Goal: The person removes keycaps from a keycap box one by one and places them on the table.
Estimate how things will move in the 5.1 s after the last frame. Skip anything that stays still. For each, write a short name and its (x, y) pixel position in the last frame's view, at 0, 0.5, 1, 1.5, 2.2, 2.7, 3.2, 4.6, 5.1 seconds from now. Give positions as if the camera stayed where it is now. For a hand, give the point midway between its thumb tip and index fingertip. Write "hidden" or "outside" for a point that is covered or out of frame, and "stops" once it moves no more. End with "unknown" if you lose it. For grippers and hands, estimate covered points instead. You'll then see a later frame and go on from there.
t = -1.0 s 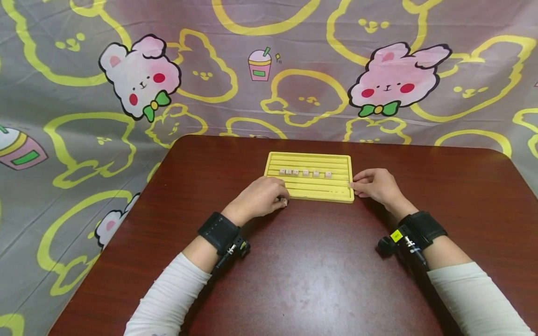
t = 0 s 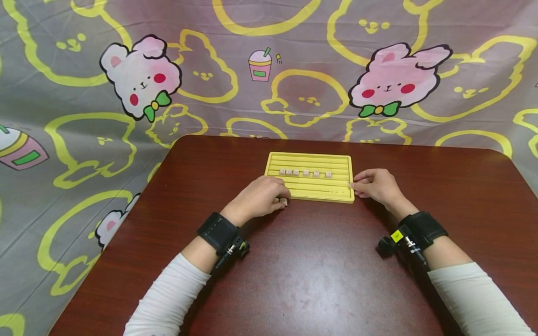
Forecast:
left hand: (275, 202) (277, 193) (285, 179) (303, 169) (315, 170) (318, 172) (320, 174) (317, 176) (323, 174)

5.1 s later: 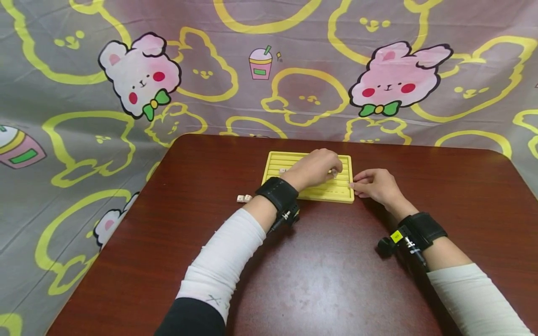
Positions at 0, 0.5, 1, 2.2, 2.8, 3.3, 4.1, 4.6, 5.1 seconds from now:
small beige keycap: (334, 172) (330, 173) (319, 179) (301, 190) (297, 198) (296, 202) stops
left hand: (324, 174) (319, 177) (309, 183) (292, 191) (288, 199) (287, 202) stops

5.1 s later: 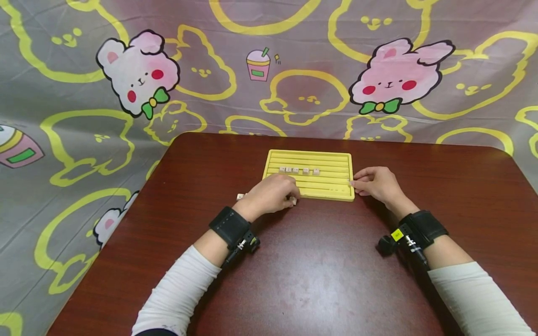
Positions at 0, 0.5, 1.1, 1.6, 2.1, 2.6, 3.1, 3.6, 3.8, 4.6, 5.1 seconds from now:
left hand: (284, 201) (284, 199) (288, 185) (297, 176) (306, 170) (307, 169) (308, 169) stops

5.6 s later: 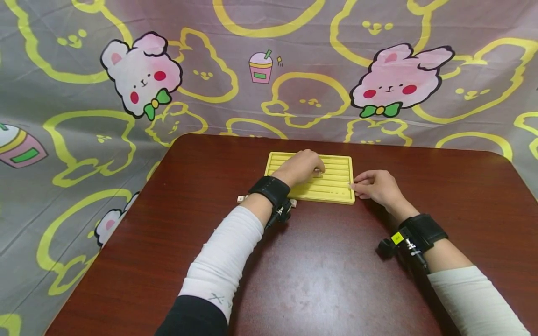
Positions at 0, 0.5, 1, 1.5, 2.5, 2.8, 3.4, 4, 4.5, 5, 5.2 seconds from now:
small beige keycap: (317, 170) (318, 166) (316, 173) (316, 179) (312, 194) (309, 196) (307, 202) stops
left hand: (309, 175) (309, 170) (306, 176) (306, 183) (299, 197) (298, 200) (296, 203) stops

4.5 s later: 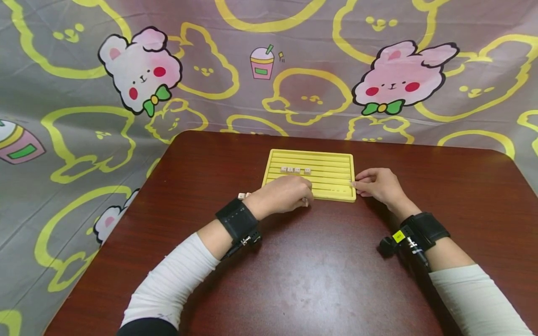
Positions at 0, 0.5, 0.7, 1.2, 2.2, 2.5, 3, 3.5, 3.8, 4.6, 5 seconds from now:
left hand: (295, 204) (295, 204) (295, 204) (294, 203) (295, 202) (295, 201) (297, 186) (298, 171) stops

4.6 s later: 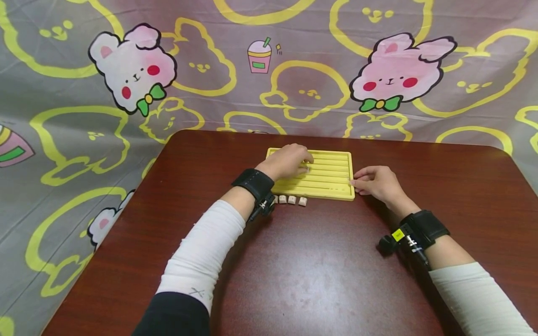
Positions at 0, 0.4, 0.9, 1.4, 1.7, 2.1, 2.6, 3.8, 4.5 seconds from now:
small beige keycap: (307, 169) (308, 169) (308, 169) (307, 169) (306, 169) (306, 169) (306, 169) (312, 172) (316, 182)
left hand: (298, 168) (299, 169) (298, 170) (296, 172) (296, 172) (296, 172) (296, 172) (301, 176) (306, 186)

